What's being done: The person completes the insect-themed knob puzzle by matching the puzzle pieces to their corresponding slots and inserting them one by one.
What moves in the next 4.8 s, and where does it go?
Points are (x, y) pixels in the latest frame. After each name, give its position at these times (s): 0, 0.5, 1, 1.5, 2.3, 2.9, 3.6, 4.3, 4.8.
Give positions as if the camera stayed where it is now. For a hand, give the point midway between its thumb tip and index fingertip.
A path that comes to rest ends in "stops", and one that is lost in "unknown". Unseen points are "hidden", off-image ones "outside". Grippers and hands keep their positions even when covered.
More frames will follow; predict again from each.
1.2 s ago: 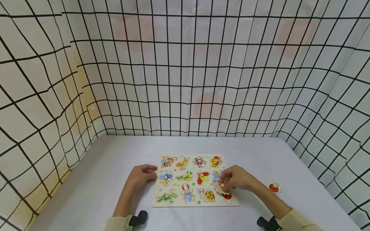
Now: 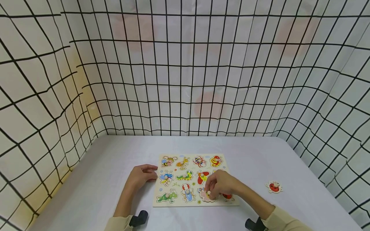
right hand: (211, 194) (210, 195) (210, 194) (210, 195) (210, 195) (215, 188) (235, 178) (259, 176) (272, 177)

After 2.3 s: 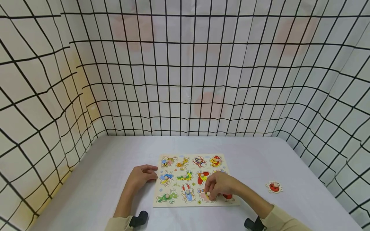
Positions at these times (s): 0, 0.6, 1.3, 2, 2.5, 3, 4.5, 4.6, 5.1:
red ladybug puzzle piece: (275, 187) (275, 187) (275, 187) (275, 187) (275, 187) (274, 188) (271, 186) (270, 185) (260, 183)
right hand: (210, 195) (215, 188) (235, 178) (259, 176) (272, 177) (276, 182) (273, 183) (272, 182) (260, 180)

